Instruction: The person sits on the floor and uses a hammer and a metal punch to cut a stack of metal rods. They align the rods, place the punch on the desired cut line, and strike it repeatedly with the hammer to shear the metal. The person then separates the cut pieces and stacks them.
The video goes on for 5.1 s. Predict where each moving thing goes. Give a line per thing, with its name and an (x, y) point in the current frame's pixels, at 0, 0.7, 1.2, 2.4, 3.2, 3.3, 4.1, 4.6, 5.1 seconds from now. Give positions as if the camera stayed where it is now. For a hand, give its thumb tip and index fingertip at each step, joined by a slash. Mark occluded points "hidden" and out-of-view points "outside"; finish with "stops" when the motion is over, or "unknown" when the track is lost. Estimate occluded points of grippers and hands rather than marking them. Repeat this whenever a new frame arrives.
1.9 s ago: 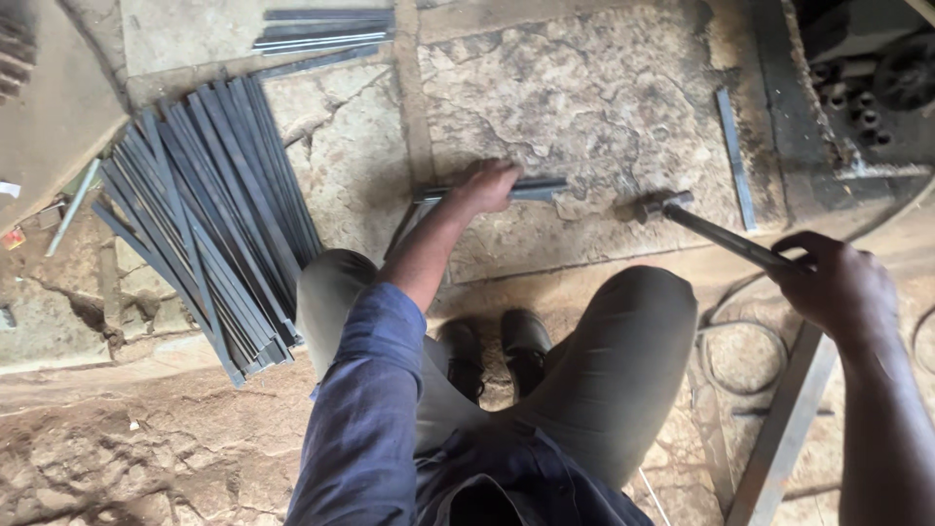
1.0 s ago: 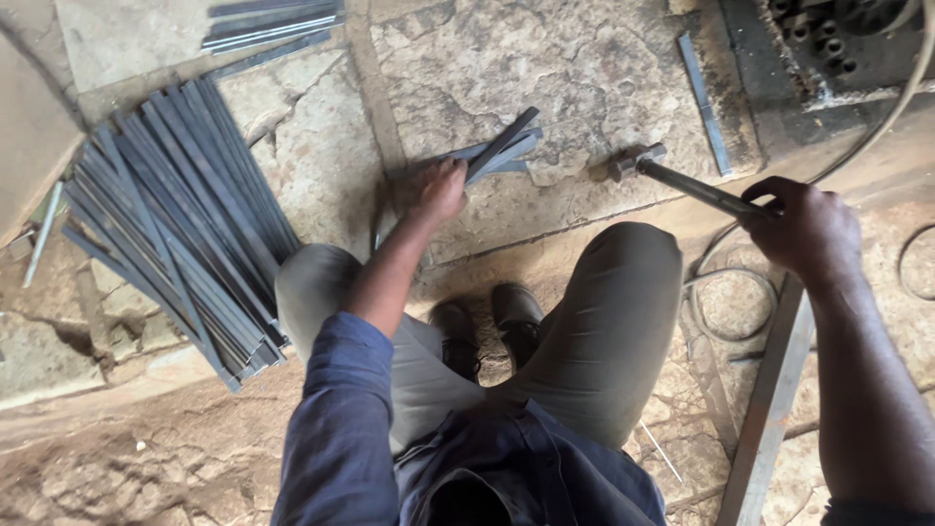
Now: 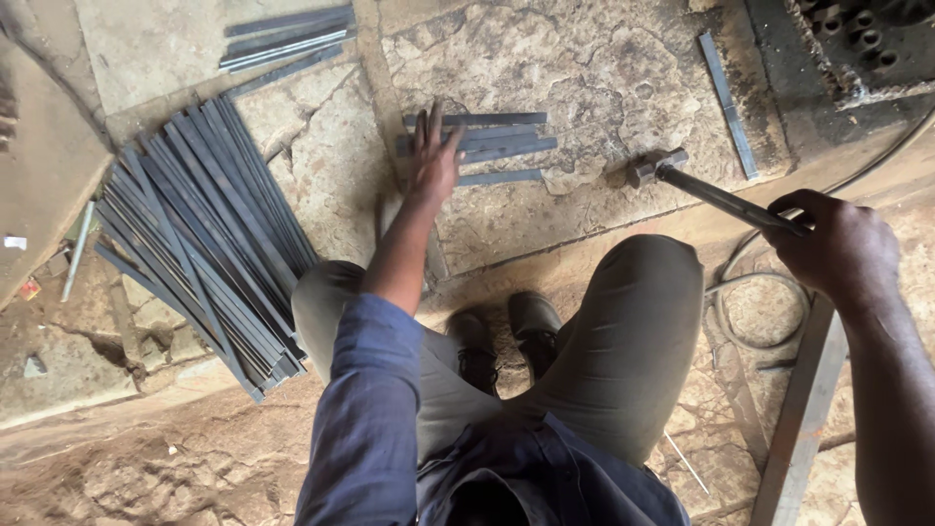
metal-handled hammer: (707, 193) (684, 189) (697, 185) (674, 110) (681, 90) stops
small bunch of flat metal strips: (476, 146) (471, 156) (485, 167) (481, 159) (503, 145) (507, 143) (498, 150) (491, 154) (491, 155)
left hand: (454, 157)/(466, 130) (498, 181)/(470, 131) (486, 191)/(470, 150) (445, 113)/(433, 97) (448, 134)/(452, 121) (448, 132)/(451, 121) (426, 173)/(429, 174) (406, 178)/(402, 178) (411, 183)/(410, 176)
right hand: (761, 228)/(782, 216) (738, 223)/(745, 210) (735, 207)/(735, 192) (714, 178)/(719, 149) (512, 193)/(517, 188) (523, 186)/(532, 188) (563, 132)/(562, 123) (558, 130)/(553, 127) (553, 130)/(556, 126)

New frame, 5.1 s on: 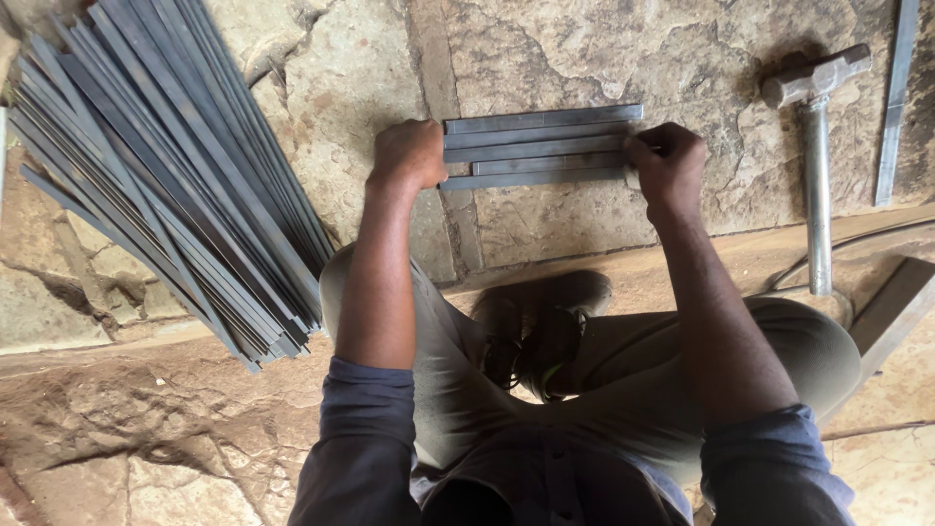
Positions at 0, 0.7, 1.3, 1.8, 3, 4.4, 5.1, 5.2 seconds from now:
small bunch of flat metal strips: (538, 146) (538, 144) (540, 142) (539, 143) (534, 132) (536, 145) (531, 166) (532, 169)
left hand: (429, 171)/(429, 158) (441, 169)/(426, 153) (443, 147)/(441, 144) (435, 158)/(440, 143) (426, 168)/(427, 158) (446, 175)/(448, 160) (448, 181)/(448, 184) (444, 172)/(443, 174)
right hand: (628, 144)/(633, 138) (633, 134)/(641, 130) (639, 137)/(639, 127) (646, 146)/(648, 132) (628, 163)/(618, 151) (597, 169)/(600, 161) (592, 190)/(593, 180) (598, 180)/(594, 174)

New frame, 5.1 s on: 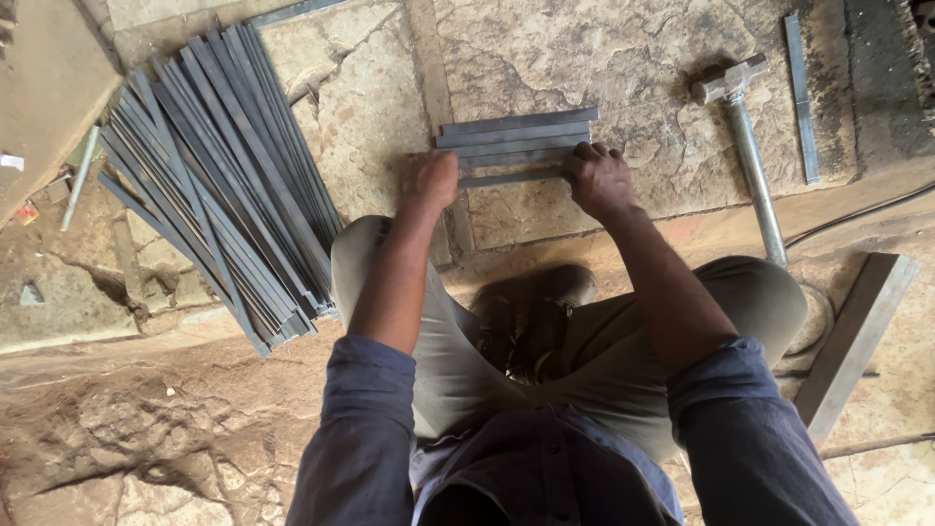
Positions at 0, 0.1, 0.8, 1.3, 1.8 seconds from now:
small bunch of flat metal strips: (514, 145) (515, 146) (525, 131) (530, 121) (530, 121)
single flat metal strip with chalk mark: (801, 98) (801, 98) (801, 98) (819, 68) (816, 83)
left hand: (445, 172)/(445, 176) (441, 164)/(441, 167) (495, 181)/(489, 112) (510, 161)/(506, 79) (338, 44)/outside
right hand: (567, 173)/(567, 166) (571, 164)/(568, 159) (836, 58)/(847, 35) (794, 84)/(808, 82) (804, 70)/(814, 65)

